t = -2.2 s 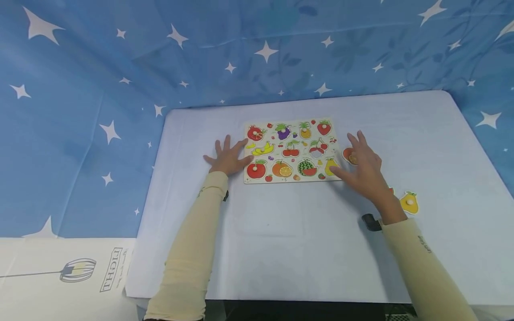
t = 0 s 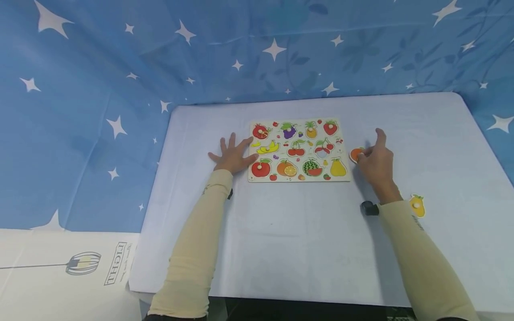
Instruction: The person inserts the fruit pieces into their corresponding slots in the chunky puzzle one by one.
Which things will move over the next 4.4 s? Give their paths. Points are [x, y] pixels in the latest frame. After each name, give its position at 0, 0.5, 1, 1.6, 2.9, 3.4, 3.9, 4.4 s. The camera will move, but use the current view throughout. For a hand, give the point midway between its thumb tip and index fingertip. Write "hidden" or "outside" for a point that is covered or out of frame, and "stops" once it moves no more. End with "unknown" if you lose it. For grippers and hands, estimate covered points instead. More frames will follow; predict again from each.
orange fruit puzzle piece: [359, 155] [353, 153] [338, 153] [313, 155] [284, 168] stops
right hand: [374, 141] [367, 137] [351, 136] [321, 139] [287, 154] [286, 154] [286, 156] [331, 156]

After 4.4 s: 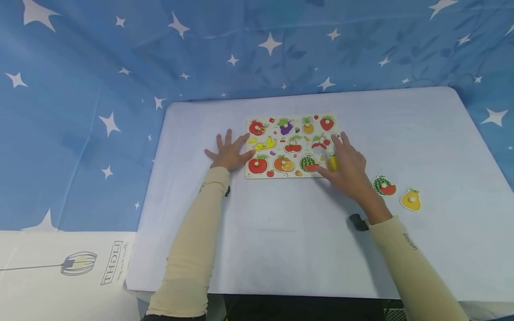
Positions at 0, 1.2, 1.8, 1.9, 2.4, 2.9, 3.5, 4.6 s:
watermelon puzzle piece: [385, 186] [384, 186] [384, 186] [383, 186] [374, 179] [355, 173] [330, 167] [308, 163]
right hand: [328, 152] [389, 173] [392, 173] [392, 172] [383, 164] [359, 159] [334, 154] [311, 149]

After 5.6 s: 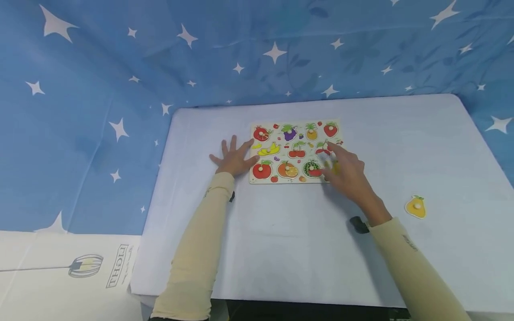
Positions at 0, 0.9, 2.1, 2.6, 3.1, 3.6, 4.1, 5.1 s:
yellow pear puzzle piece: hidden [416, 209] [417, 212] [417, 214] [409, 203] [384, 192] [362, 180] [336, 176]
right hand: [331, 158] [417, 182] [424, 204] [426, 204] [415, 193] [390, 180] [366, 170] [339, 163]

